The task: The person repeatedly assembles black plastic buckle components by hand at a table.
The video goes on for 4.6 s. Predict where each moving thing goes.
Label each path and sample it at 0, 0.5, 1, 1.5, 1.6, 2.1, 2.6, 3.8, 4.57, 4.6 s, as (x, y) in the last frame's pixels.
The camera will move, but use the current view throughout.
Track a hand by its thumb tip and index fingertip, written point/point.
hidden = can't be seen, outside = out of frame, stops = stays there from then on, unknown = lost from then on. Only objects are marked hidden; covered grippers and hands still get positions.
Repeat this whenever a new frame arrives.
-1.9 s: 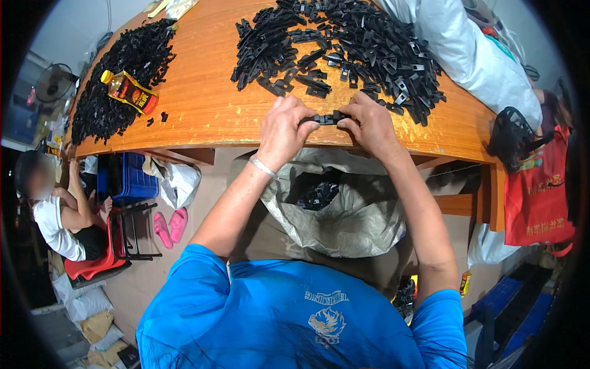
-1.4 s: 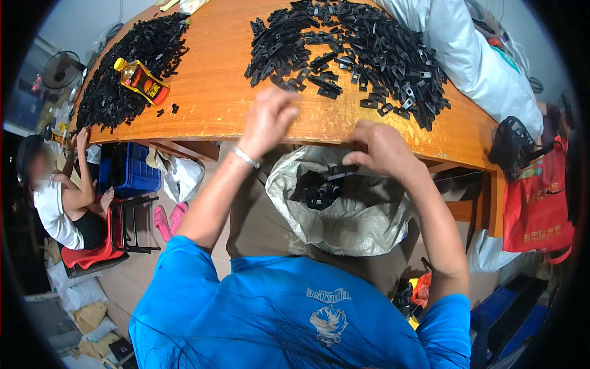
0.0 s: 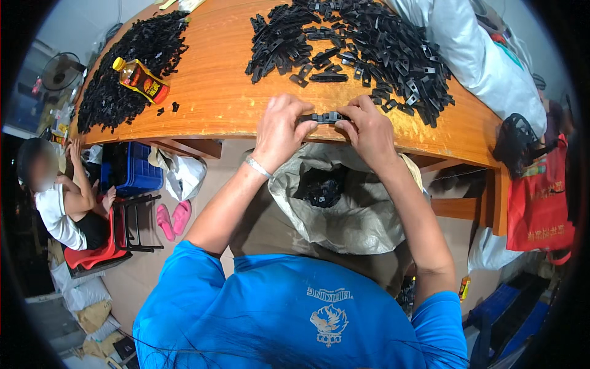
long black buckle piece: hidden hidden hidden hidden (273, 65) (310, 107) (312, 110) hidden hidden hidden
short black buckle piece: hidden hidden hidden (294, 78) (295, 81) (336, 114) (328, 104) hidden hidden hidden
long black buckle piece: (328, 77) (328, 77) (328, 77) (328, 77) (328, 77) (328, 77) (328, 77) (336, 92) (324, 98) (326, 97)
short black buckle piece: hidden hidden hidden hidden hidden hidden hidden (364, 94) (343, 96) (341, 96)
left hand: (314, 126)/(312, 114) (316, 118)/(313, 110) (323, 129)/(320, 121) (274, 73)/(272, 63) (275, 72)/(272, 63) (298, 112)/(300, 101) (304, 117)/(301, 110) (327, 101)/(323, 95) (322, 105)/(318, 97) (322, 104)/(319, 97)
right hand: (339, 124)/(341, 112) (343, 112)/(343, 102) (338, 130)/(343, 120) (293, 87)/(296, 79) (297, 86)/(299, 79) (337, 118)/(340, 106) (332, 107)/(332, 96) (365, 103)/(365, 90) (348, 101)/(346, 90) (344, 102)/(343, 90)

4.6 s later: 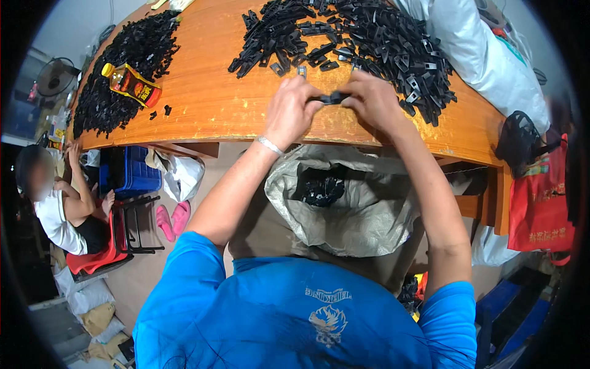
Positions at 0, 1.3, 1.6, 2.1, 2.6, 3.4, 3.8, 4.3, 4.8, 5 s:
short black buckle piece: hidden (348, 94) (344, 104) (342, 99) (326, 111) hidden hidden hidden hidden hidden
long black buckle piece: hidden hidden hidden hidden hidden hidden (253, 71) (303, 109) (298, 111) (297, 109)
short black buckle piece: hidden hidden hidden hidden hidden hidden hidden (340, 107) (319, 107) (309, 107)
left hand: (320, 105)/(316, 98) (297, 76)/(303, 68) (298, 76)/(298, 70) (307, 115)/(302, 106) (301, 121)/(295, 109) (274, 105)/(271, 94) (253, 80)/(248, 77) (291, 116)/(292, 103) (293, 118)/(290, 108) (298, 117)/(295, 108)
right hand: (342, 102)/(341, 91) (349, 97)/(354, 88) (350, 106)/(352, 101) (340, 107)/(346, 99) (326, 117)/(327, 104) (332, 152)/(333, 137) (292, 94)/(298, 82) (348, 106)/(349, 103) (321, 114)/(322, 104) (311, 116)/(313, 106)

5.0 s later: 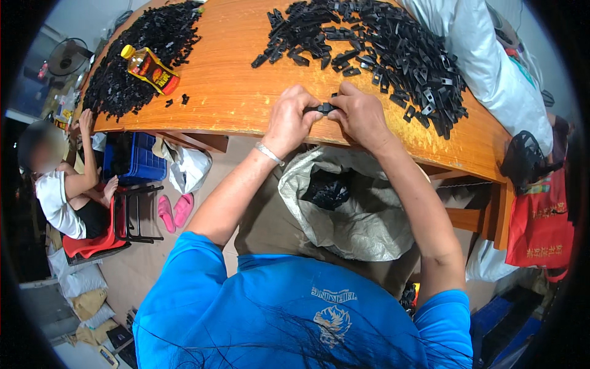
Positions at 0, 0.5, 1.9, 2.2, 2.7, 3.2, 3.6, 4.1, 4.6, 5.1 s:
long black buckle piece: hidden (283, 52) (314, 114) (317, 117) hidden hidden hidden hidden hidden hidden
short black buckle piece: (335, 95) (340, 96) (335, 112) (327, 117) hidden hidden hidden hidden hidden hidden
long black buckle piece: hidden hidden hidden hidden hidden (352, 49) (330, 103) (325, 103) hidden hidden
short black buckle piece: hidden hidden hidden hidden (348, 71) (365, 89) (365, 109) (344, 100) hidden hidden
left hand: (318, 116)/(316, 107) (285, 64)/(281, 53) (309, 122)/(307, 110) (316, 127)/(314, 117) (343, 54)/(341, 47) (348, 54)/(346, 47) (329, 114)/(329, 102) (320, 111)/(316, 101) (291, 96)/(288, 87) (269, 75)/(263, 68)
right hand: (332, 117)/(334, 107) (341, 103)/(344, 92) (336, 119)/(336, 108) (331, 127)/(333, 116) (355, 71)/(352, 70) (363, 94)/(361, 82) (365, 116)/(368, 106) (345, 106)/(346, 94) (348, 165)/(351, 152) (306, 65)/(301, 59)

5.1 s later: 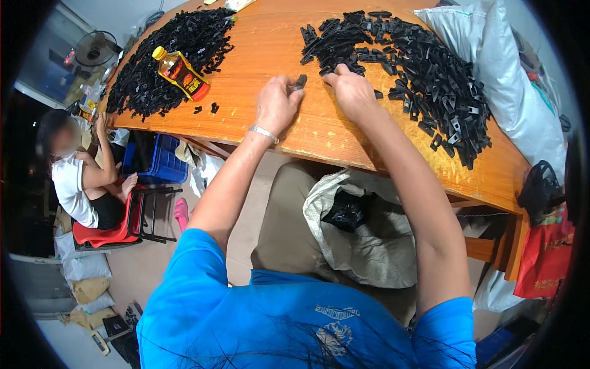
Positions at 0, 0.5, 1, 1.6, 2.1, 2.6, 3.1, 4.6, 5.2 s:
long black buckle piece: (298, 84) (308, 89) (321, 103) (339, 127) (340, 125) (342, 126) (344, 125) (356, 154) (356, 154)
short black buckle piece: hidden (372, 127) (376, 140) (361, 126) (358, 122) (362, 123) (362, 122) (372, 148) (372, 148)
long black buckle piece: hidden hidden hidden hidden hidden hidden hidden (345, 93) (361, 161)
short black buckle piece: hidden hidden hidden hidden hidden hidden hidden (393, 94) (366, 143)
left hand: (297, 94)/(291, 86) (331, 114)/(335, 108) (318, 105)/(322, 101) (334, 133)/(331, 122) (335, 132)/(331, 123) (337, 132)/(334, 123) (338, 131)/(335, 122) (352, 101)/(351, 90) (357, 148)/(355, 137)
right hand: (334, 86)/(329, 80) (368, 129)/(373, 125) (382, 139)/(373, 125) (365, 130)/(367, 120) (358, 129)/(363, 122) (364, 131)/(367, 122) (364, 128)/(366, 118) (389, 95)/(386, 88) (372, 137)/(370, 137)

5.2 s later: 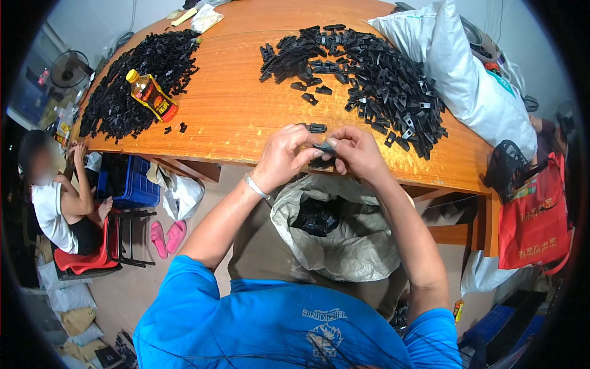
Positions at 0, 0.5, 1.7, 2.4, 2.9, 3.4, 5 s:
short black buckle piece: (324, 148) (326, 145) (337, 158) stops
long black buckle piece: hidden hidden (287, 74) (287, 96) (277, 111) (298, 119) (302, 142)
short black buckle piece: (324, 90) (324, 90) (306, 96) (321, 119) (326, 124) (316, 117) (318, 139)
left hand: (316, 152)/(313, 143) (319, 148)/(312, 151) (294, 87)/(293, 76) (278, 102)/(273, 100) (276, 106)/(281, 101) (299, 130)/(295, 122) (291, 119)/(300, 108)
right hand: (330, 141)/(328, 142) (332, 149)/(329, 136) (312, 108)/(314, 99) (322, 125)/(322, 115) (334, 131)/(338, 124) (322, 124)/(322, 116) (340, 121)/(334, 118)

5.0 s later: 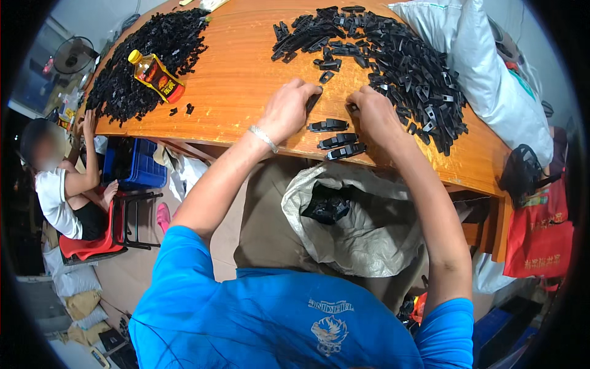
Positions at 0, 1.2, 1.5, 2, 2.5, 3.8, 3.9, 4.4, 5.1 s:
long black buckle piece: (313, 100) (323, 116) (320, 124) stops
short black buckle piece: (353, 107) (333, 114) (338, 121) stops
long black buckle piece: hidden hidden hidden hidden hidden (317, 97) (317, 97) (317, 105) (316, 116)
short black buckle piece: hidden hidden hidden (346, 78) (344, 85) (334, 94) (334, 94) (328, 105) (333, 113)
long black buckle piece: hidden hidden hidden hidden hidden (311, 51) (311, 51) (311, 51) (318, 63)
left hand: (307, 102)/(317, 91) (317, 119)/(316, 110) (293, 65)/(292, 57) (318, 60)/(327, 51) (310, 56)/(308, 51) (309, 102)/(306, 94) (309, 102)/(307, 94) (312, 112)/(311, 104) (313, 68)/(308, 66)
right hand: (359, 108)/(353, 104) (336, 114)/(336, 103) (322, 81)/(319, 66) (364, 78)/(360, 73) (350, 84)/(346, 81) (334, 99)/(335, 89) (335, 100)/(336, 89) (330, 107)/(331, 99) (344, 71)/(342, 67)

